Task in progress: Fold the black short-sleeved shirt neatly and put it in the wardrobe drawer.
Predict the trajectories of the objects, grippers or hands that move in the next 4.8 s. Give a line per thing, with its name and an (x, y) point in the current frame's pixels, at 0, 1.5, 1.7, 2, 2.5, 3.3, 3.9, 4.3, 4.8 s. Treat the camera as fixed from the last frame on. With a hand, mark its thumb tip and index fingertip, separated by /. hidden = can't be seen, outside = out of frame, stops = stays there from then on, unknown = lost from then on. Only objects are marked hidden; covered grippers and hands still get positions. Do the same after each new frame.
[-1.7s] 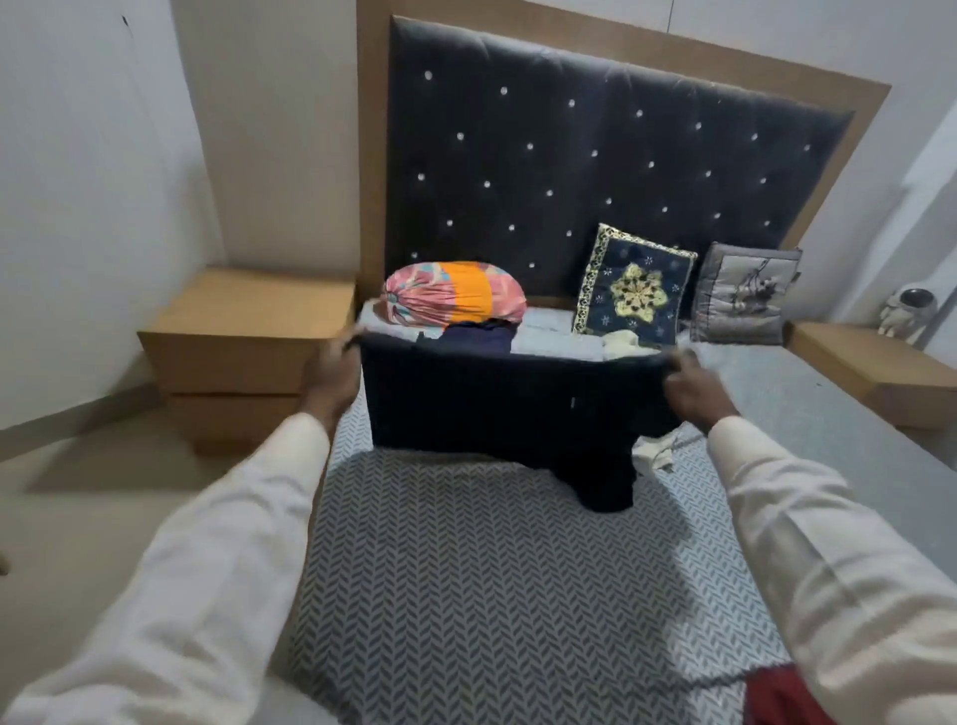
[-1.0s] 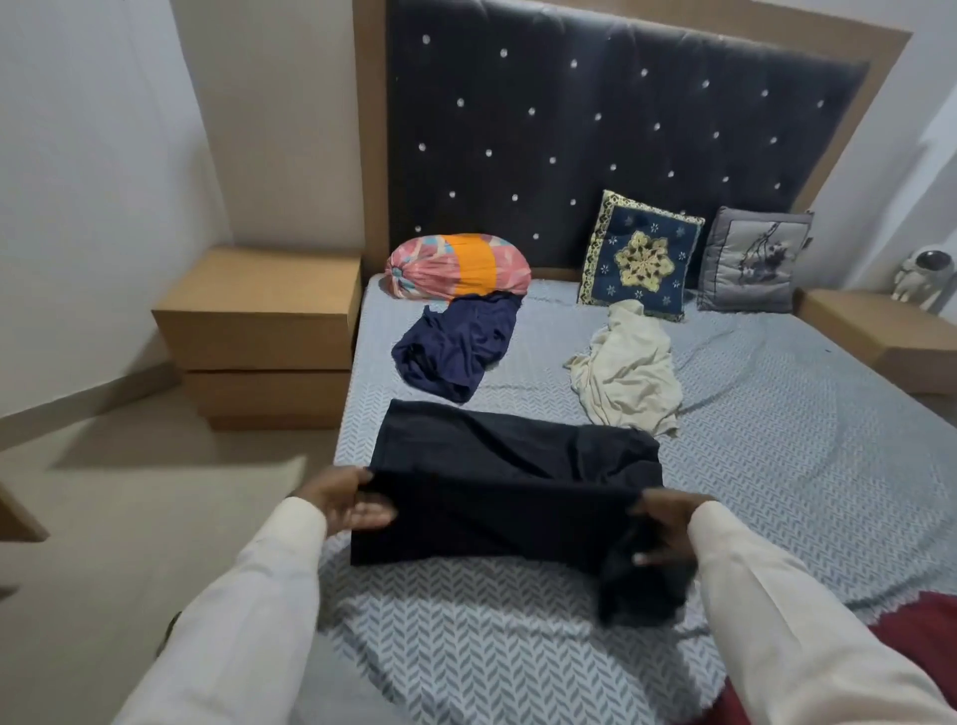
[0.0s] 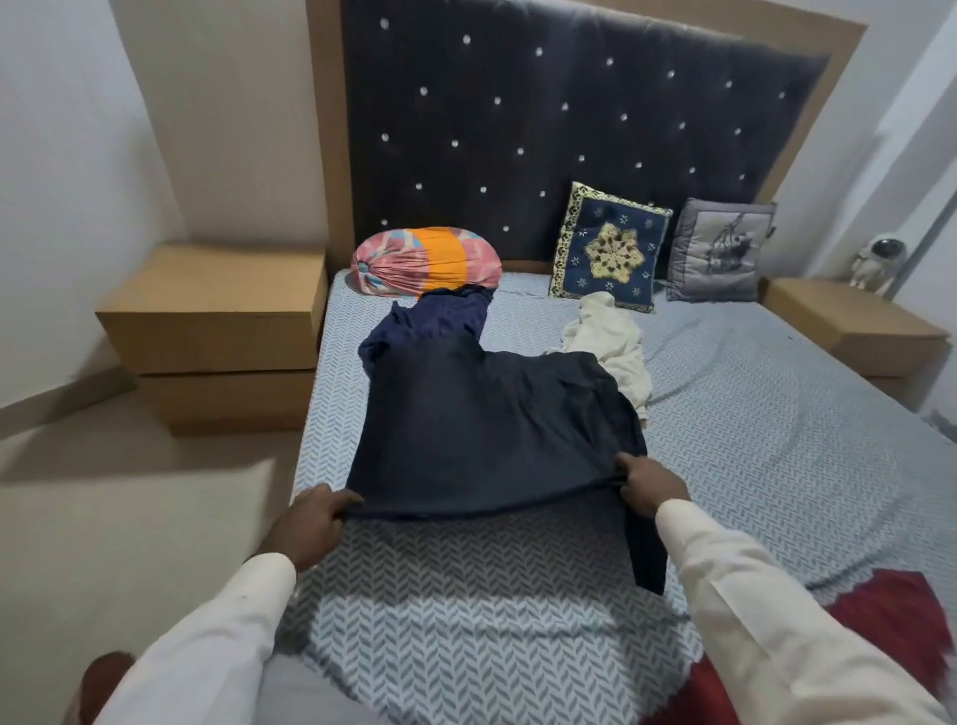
black short-sleeved polo shirt: (496, 431) (493, 554) (496, 555) (509, 561) (511, 555) (471, 520) (459, 503) (463, 510) (487, 532)
left hand: (333, 521)/(359, 506) (419, 681)/(424, 595) (415, 679)/(417, 587) (416, 680)/(421, 583) (426, 628)/(409, 575) (374, 420)/(382, 402) (336, 398)/(334, 399) (337, 403)/(323, 410) (348, 554)/(316, 574)
right hand: (627, 491)/(618, 470) (670, 665)/(682, 676) (690, 650)/(691, 650) (767, 675)/(782, 686) (731, 611)/(749, 597) (509, 409)/(499, 390) (516, 393)/(514, 393) (505, 402)/(510, 388) (491, 569)/(485, 540)

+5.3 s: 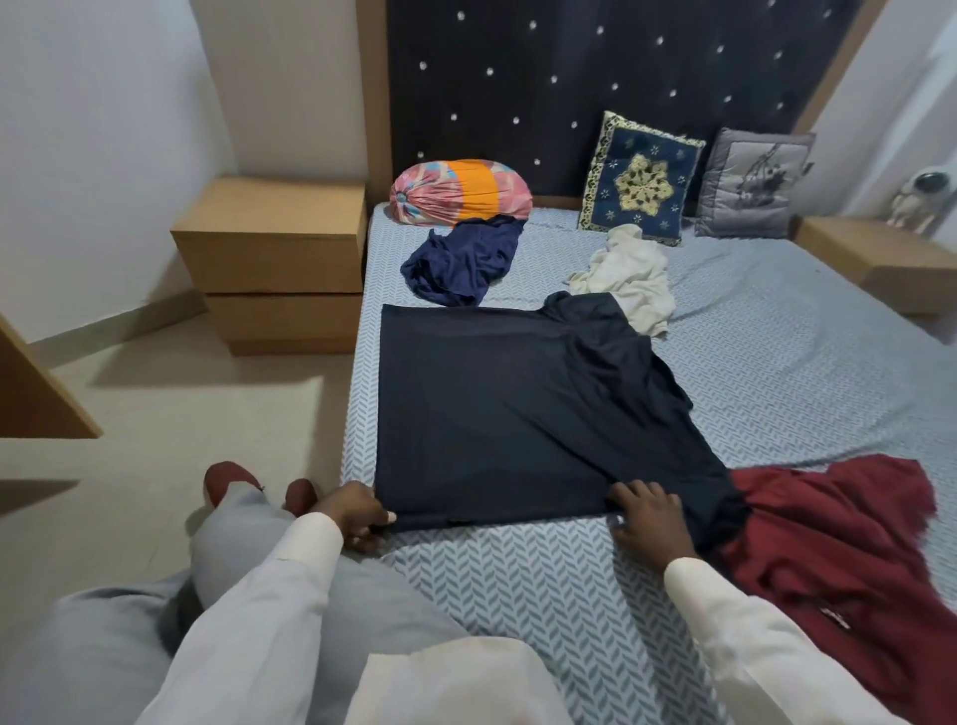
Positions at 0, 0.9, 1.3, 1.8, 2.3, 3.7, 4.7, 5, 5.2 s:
left hand: (388, 526)/(380, 526) (429, 463)/(409, 430) (525, 439)/(510, 392) (531, 436)/(510, 375) (537, 394)/(527, 348) (531, 401)/(523, 339) (532, 424)/(526, 405) (532, 491)/(520, 467) (485, 531)/(485, 494)
right hand: (617, 527)/(614, 502) (700, 459)/(707, 460) (728, 463)/(740, 477) (691, 397)/(689, 410) (701, 390)/(704, 391) (620, 318)/(616, 321) (703, 442)/(708, 463) (696, 459)/(723, 484) (726, 474)/(746, 466)

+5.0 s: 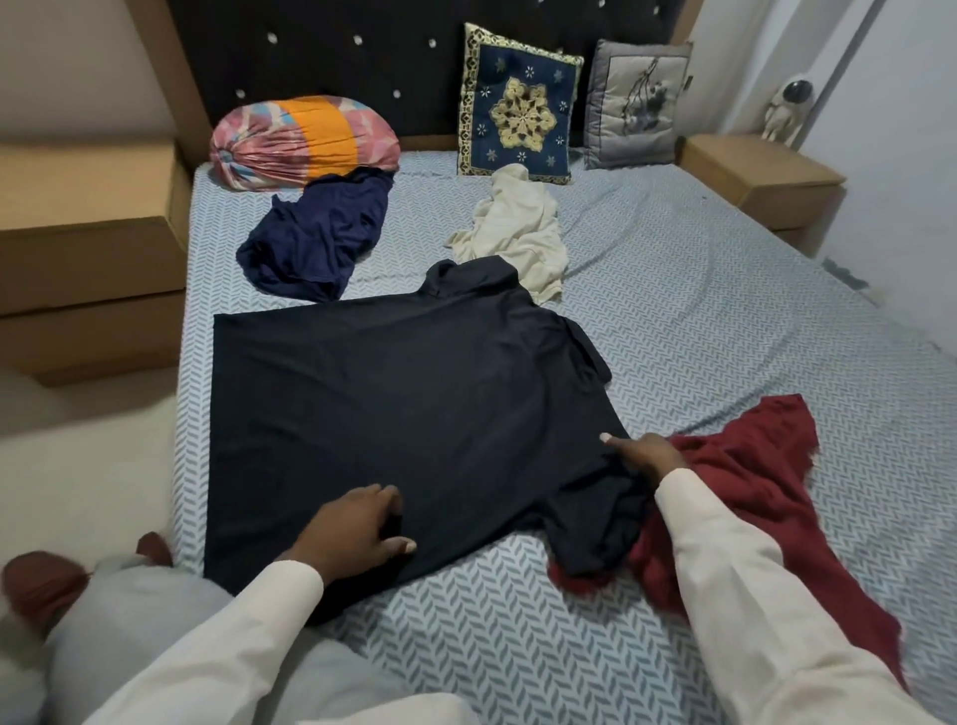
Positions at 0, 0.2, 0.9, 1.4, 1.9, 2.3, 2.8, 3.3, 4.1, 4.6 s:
black short-sleeved polo shirt: (419, 426) (417, 430) (414, 451) (406, 414) (404, 389) stops
left hand: (414, 543)/(399, 512) (358, 613)/(356, 559) (252, 628)/(253, 597) (220, 511)/(218, 506) (210, 453)/(207, 451) (396, 486)/(397, 450) (407, 489)/(403, 442) (410, 486)/(405, 443) (303, 448)/(294, 418) (320, 450)/(289, 431)
right hand: (598, 444)/(628, 461) (627, 462)/(647, 446) (539, 540)/(531, 541) (510, 424)/(506, 427) (480, 390)/(474, 387) (519, 501)/(522, 464) (567, 323)/(574, 314) (603, 394)/(605, 386) (467, 409)/(466, 390) (557, 379)/(565, 371)

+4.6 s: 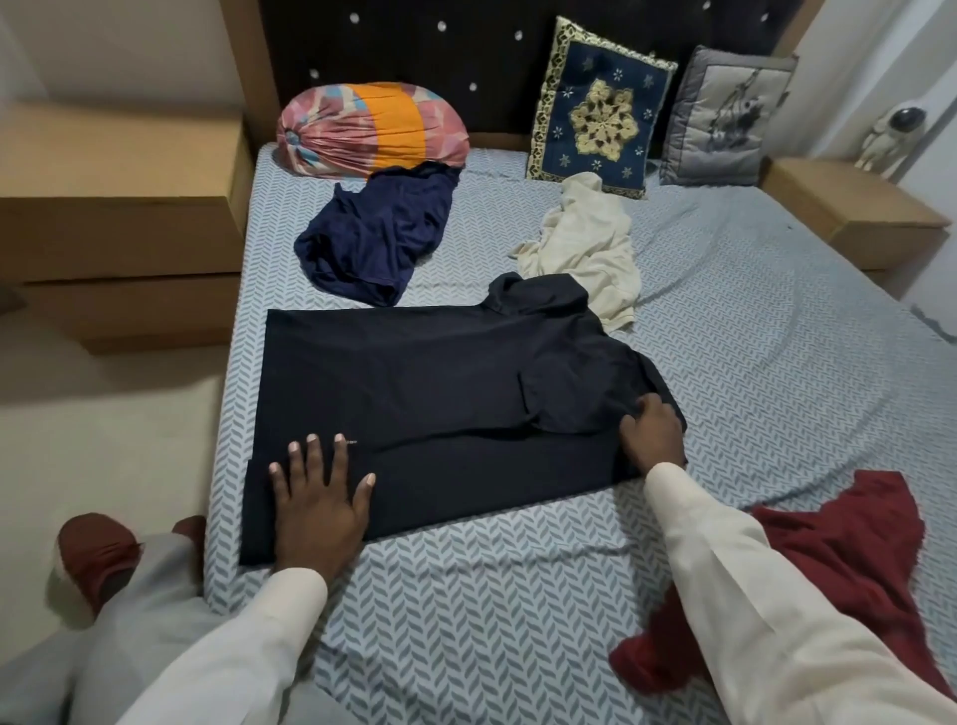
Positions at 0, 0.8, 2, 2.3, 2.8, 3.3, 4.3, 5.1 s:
black short-sleeved polo shirt: (456, 411) (437, 423) (461, 431) (459, 428) (448, 432) (444, 435) (438, 440) (478, 435)
left hand: (368, 478)/(336, 449) (302, 315)/(300, 304) (348, 409)/(347, 371) (389, 418)/(365, 383) (387, 418)/(369, 384) (387, 418)/(368, 383) (388, 419)/(371, 385) (280, 506)/(245, 501)
right hand: (627, 424)/(636, 414) (488, 313)/(484, 303) (472, 384)/(484, 365) (517, 336)/(525, 317) (664, 379)/(691, 377) (610, 333)/(627, 334) (601, 367)/(600, 352) (389, 427)/(384, 417)

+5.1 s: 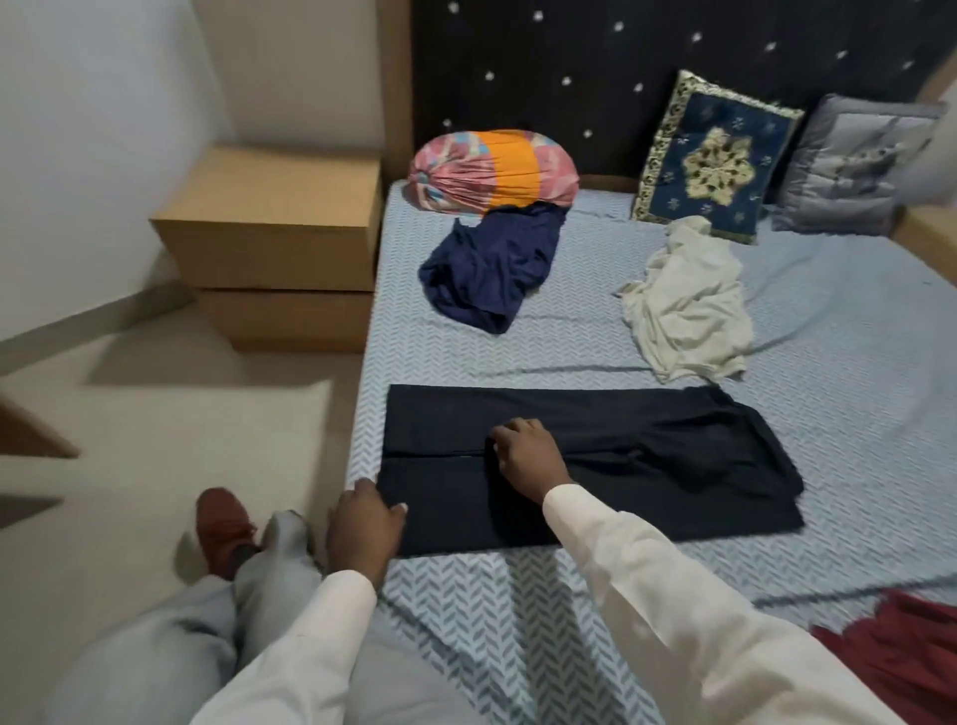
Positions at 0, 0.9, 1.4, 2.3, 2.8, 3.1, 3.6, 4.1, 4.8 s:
black short-sleeved polo shirt: (586, 466) (585, 458) (587, 460) (608, 454) (611, 454) (615, 456) (605, 453) (489, 453) (520, 467)
left hand: (404, 506)/(374, 497) (387, 518)/(365, 508) (395, 511)/(385, 515) (468, 502)/(457, 477) (501, 508)/(480, 474) (474, 510)/(463, 473) (453, 504)/(431, 494) (282, 485)/(273, 493) (440, 539)/(430, 471)
right hand: (500, 448)/(493, 438) (386, 459)/(379, 455) (366, 431)/(398, 403) (460, 431)/(474, 416) (468, 420)/(481, 411) (458, 409)/(459, 402) (423, 430)/(452, 396) (301, 396)/(301, 391) (516, 446)/(517, 390)

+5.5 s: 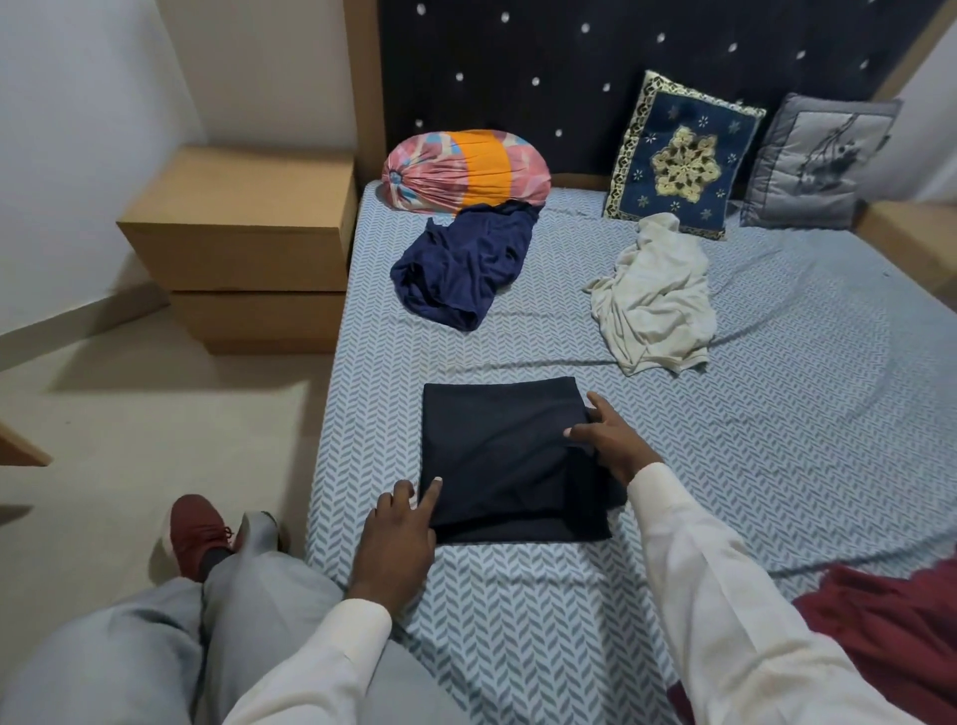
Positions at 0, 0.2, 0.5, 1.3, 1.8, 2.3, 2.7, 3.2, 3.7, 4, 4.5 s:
black short-sleeved polo shirt: (516, 460) (513, 461) (518, 463) (486, 472) (442, 480) (443, 478) (443, 478) (474, 510) (523, 571) (501, 524) (495, 490)
left hand: (424, 555)/(431, 496) (429, 527)/(432, 474) (427, 533)/(436, 480) (370, 473)/(363, 490) (481, 593)/(451, 552) (479, 586)/(460, 534) (463, 570)/(456, 544) (428, 591)/(421, 576) (411, 472)/(415, 459) (430, 421)/(430, 423) (431, 510)/(399, 511)
right hand: (567, 435)/(584, 399) (566, 469)/(601, 427) (606, 508)/(617, 473) (523, 564)/(544, 542) (543, 452)/(558, 433) (563, 464)/(527, 451) (544, 449)/(523, 448) (582, 483)/(573, 479) (636, 461)/(629, 447) (589, 427)/(583, 427) (546, 514)/(572, 514)

